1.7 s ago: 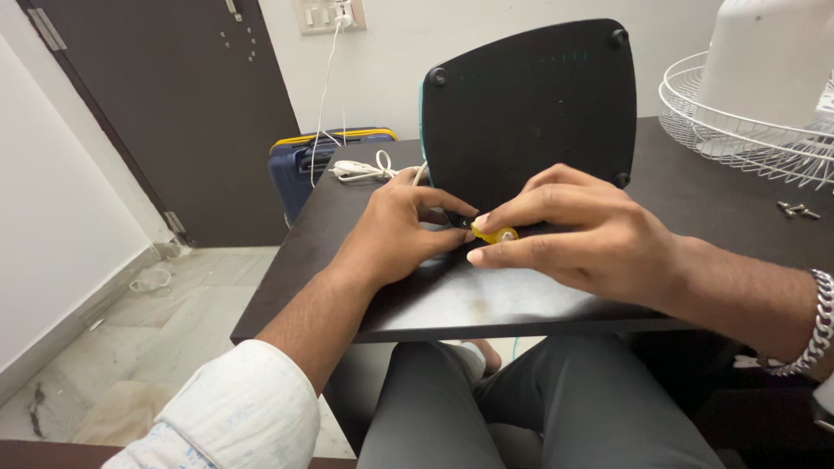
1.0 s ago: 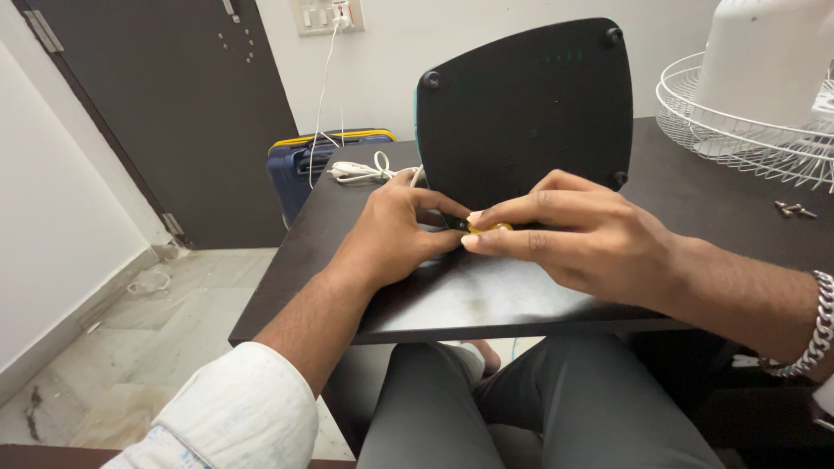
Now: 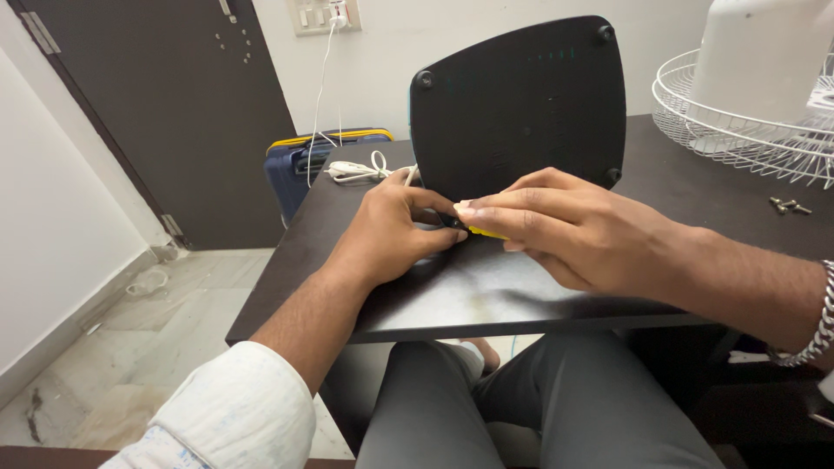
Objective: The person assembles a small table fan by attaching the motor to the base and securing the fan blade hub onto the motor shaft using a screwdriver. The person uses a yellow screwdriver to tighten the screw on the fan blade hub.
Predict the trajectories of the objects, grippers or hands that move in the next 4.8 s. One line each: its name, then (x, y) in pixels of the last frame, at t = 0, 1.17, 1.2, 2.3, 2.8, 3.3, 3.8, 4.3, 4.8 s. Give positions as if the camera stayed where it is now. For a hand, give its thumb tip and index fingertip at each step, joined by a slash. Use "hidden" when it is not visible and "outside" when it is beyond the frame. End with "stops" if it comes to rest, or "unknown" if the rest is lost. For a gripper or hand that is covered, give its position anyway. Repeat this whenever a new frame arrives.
turquoise fan base with stand: (516, 115) (516, 115) (516, 115) (507, 113) (508, 132) (529, 127) (500, 147) (430, 169) (383, 188)
yellow screwdriver: (482, 231) (478, 244) (478, 244) hidden (641, 148) (674, 190) (662, 204) (670, 166) (695, 146)
metal fan motor with white bracket: hidden hidden hidden hidden hidden hidden (603, 68) (610, 109) (606, 120)
left hand: (460, 238)/(455, 211) (449, 241)/(455, 213) (449, 240)/(455, 213) (412, 109)/(364, 62) (463, 125)/(433, 61) (454, 141)/(458, 33) (404, 169)/(406, 75) (309, 150)/(336, 85) (266, 128)/(322, 86)
right hand: (511, 240)/(467, 213) (475, 275)/(487, 243) (475, 276)/(489, 244) outside (600, 101)/(590, 120) (597, 158)/(617, 166) (587, 138)/(600, 154) (620, 149)/(619, 160) (671, 164)/(666, 175)

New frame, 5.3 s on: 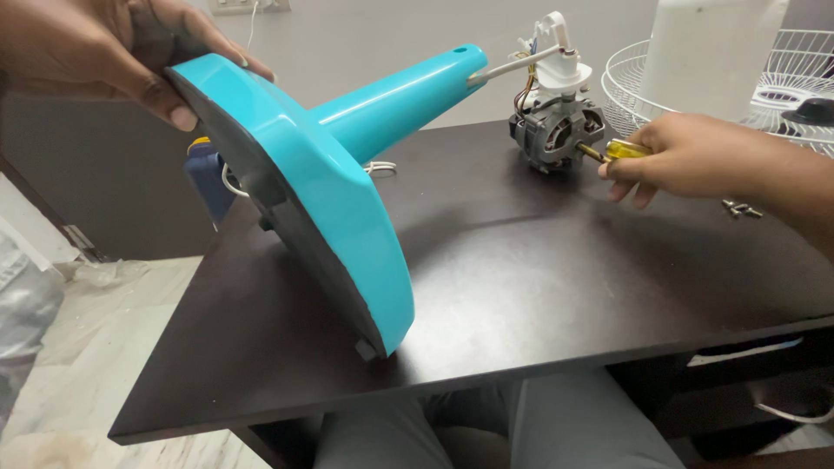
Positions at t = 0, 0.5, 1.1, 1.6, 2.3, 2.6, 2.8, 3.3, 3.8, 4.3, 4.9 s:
turquoise fan base with stand: (326, 182) (327, 184) (340, 176) (321, 186) (251, 207) (226, 216) (223, 216) (294, 201) (287, 215) (226, 197) (214, 186)
yellow screwdriver: (627, 151) (637, 121) hidden hidden hidden (538, 112) hidden hidden hidden (569, 113) (577, 118)
metal fan motor with white bracket: (556, 126) (556, 126) (568, 123) (558, 125) (557, 152) (554, 161) (555, 169) (588, 200) (598, 196) (607, 194) (589, 191)
left hand: (183, 116)/(252, 81) (188, 121)/(251, 87) (205, 141)/(253, 65) (217, 157)/(258, 87) (212, 135)/(271, 81) (224, 135)/(286, 83) (226, 130)/(289, 81) (231, 59)/(272, 64) (265, 158)/(283, 109) unknown
right hand: (604, 173)/(615, 182) (585, 135)/(622, 135) (556, 140)/(576, 68) (549, 113)/(568, 69) (532, 171)/(538, 114) (533, 178)/(531, 132) (536, 188)/(537, 139) (554, 227)/(555, 161) (563, 230)/(558, 143) (538, 184)/(547, 121) (556, 136)/(563, 112)

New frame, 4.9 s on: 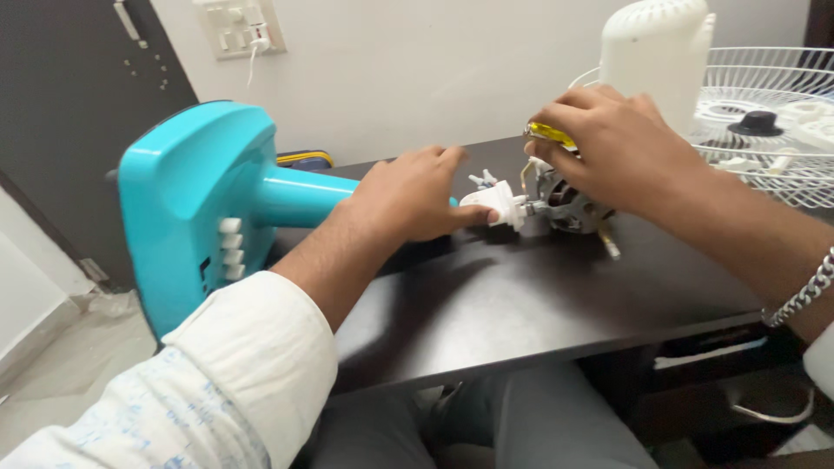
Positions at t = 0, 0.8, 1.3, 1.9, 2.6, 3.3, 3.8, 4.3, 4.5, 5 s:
turquoise fan base with stand: (215, 208) (189, 212) (177, 214) (176, 205) (195, 176) (200, 196) (208, 198) (202, 206) (206, 213) (214, 219)
yellow screwdriver: (551, 134) (664, 226) (645, 234) stops
metal fan motor with white bracket: (567, 199) (577, 201) (577, 201) (564, 210) (564, 212) (568, 216) (574, 218) (583, 207) stops
left hand: (491, 218)/(459, 158) (469, 242)/(443, 206) (429, 251)/(407, 202) (437, 232)/(412, 179) (443, 213)/(437, 145) (454, 204)/(422, 148) (452, 204)/(427, 149) (444, 238)/(435, 177) (438, 250)/(431, 193) (464, 256)/(453, 181)
right hand: (534, 150)/(539, 129) (657, 245)/(658, 233) (608, 178)/(619, 148) (502, 247)/(485, 203) (462, 182)/(454, 176) (484, 184)/(468, 173) (482, 178)/(466, 161) (601, 179)/(603, 156) (647, 172)/(649, 142) (662, 216)/(684, 187)

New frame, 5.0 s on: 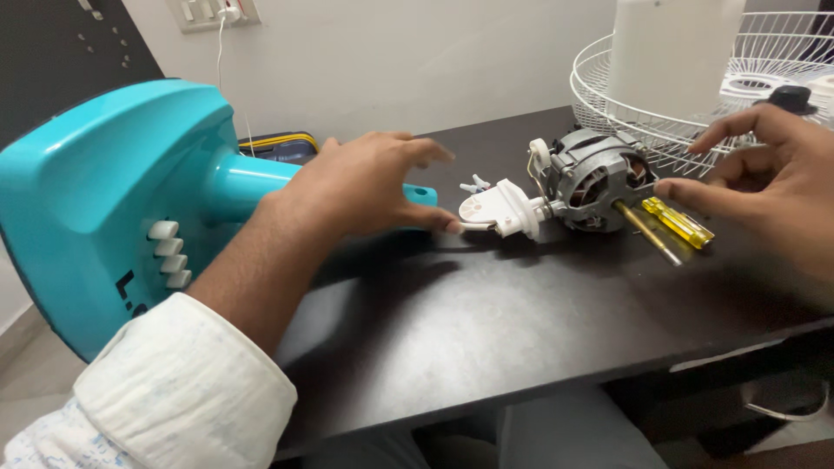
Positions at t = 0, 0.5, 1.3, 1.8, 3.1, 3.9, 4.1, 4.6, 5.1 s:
metal fan motor with white bracket: (592, 184) (578, 189) (542, 177) stops
left hand: (455, 240)/(443, 155) (541, 257)/(515, 156) (502, 236)/(472, 166) (413, 79)/(392, 108) (414, 161)/(400, 165) (417, 153)/(414, 146) stops
right hand: (677, 192)/(703, 159) (654, 195)/(672, 168) (647, 215)/(655, 202) (645, 213)/(656, 197) (644, 214)/(654, 203) (650, 217)/(665, 207) (653, 217)/(663, 207) (653, 218)/(668, 210) (646, 221)/(664, 211)

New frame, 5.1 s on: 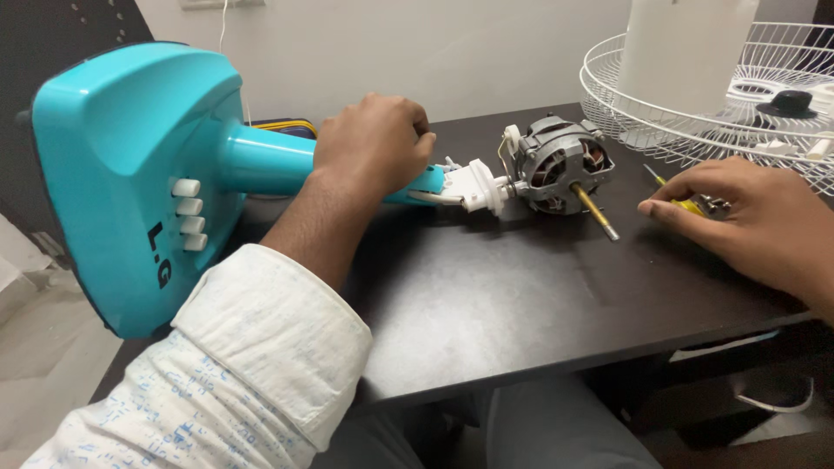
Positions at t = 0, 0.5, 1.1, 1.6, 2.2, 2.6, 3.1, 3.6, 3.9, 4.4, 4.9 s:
metal fan motor with white bracket: (554, 167) (554, 167) (548, 167) (545, 162) (544, 164) (543, 161) (543, 161) (543, 161) (543, 161) (543, 161) (536, 161)
round white perforated motor cover: outside outside outside outside outside outside outside outside outside outside (647, 170)
left hand: (423, 138)/(421, 132) (477, 142)/(466, 139) (509, 220)/(480, 159) (513, 196)/(477, 152) (500, 207)/(480, 144) (513, 185)/(481, 128) (499, 96)/(469, 112) (497, 92)/(466, 119) (493, 87)/(462, 121) (515, 130)/(499, 118) (528, 220)/(530, 112)
right hand: (643, 214)/(661, 206) (640, 212)/(655, 204) (634, 218)/(643, 204) (627, 225)/(632, 215) (624, 235)/(623, 216) (649, 202)/(658, 181) (806, 41)/(829, 17) outside outside outside (690, 138)/(660, 135)

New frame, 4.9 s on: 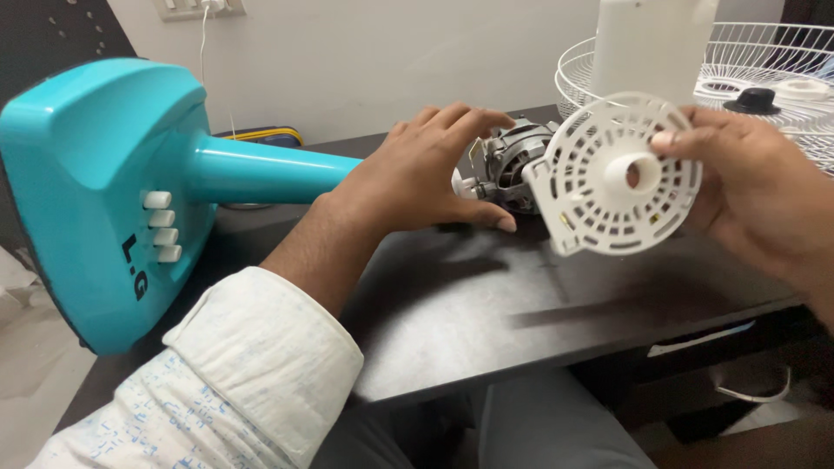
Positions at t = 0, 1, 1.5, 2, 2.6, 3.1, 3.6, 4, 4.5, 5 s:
metal fan motor with white bracket: (515, 167) (514, 157) (491, 168) (508, 172) (517, 170) (523, 179) (533, 182) (541, 162) stops
round white perforated motor cover: (620, 173) (570, 198) (549, 188) (534, 154) (532, 145) (537, 133) (541, 130) (548, 127) (548, 132) (544, 136)
left hand: (508, 224)/(507, 120) (488, 215)/(467, 131) (492, 210)/(470, 139) (486, 183)/(462, 133) (475, 177)/(456, 118) (529, 199)/(470, 51) (553, 209)/(518, 69) (558, 207)/(527, 69) (560, 215)/(537, 74) (558, 217)/(528, 76)
right hand: (660, 142)/(633, 139) (621, 162)/(607, 145) (597, 144)/(576, 142) (602, 186)/(595, 99) (527, 190)/(522, 119) (530, 181)/(528, 112) (534, 199)/(536, 111) (532, 195)/(528, 125) (532, 196)/(532, 120) (534, 198)/(534, 136)

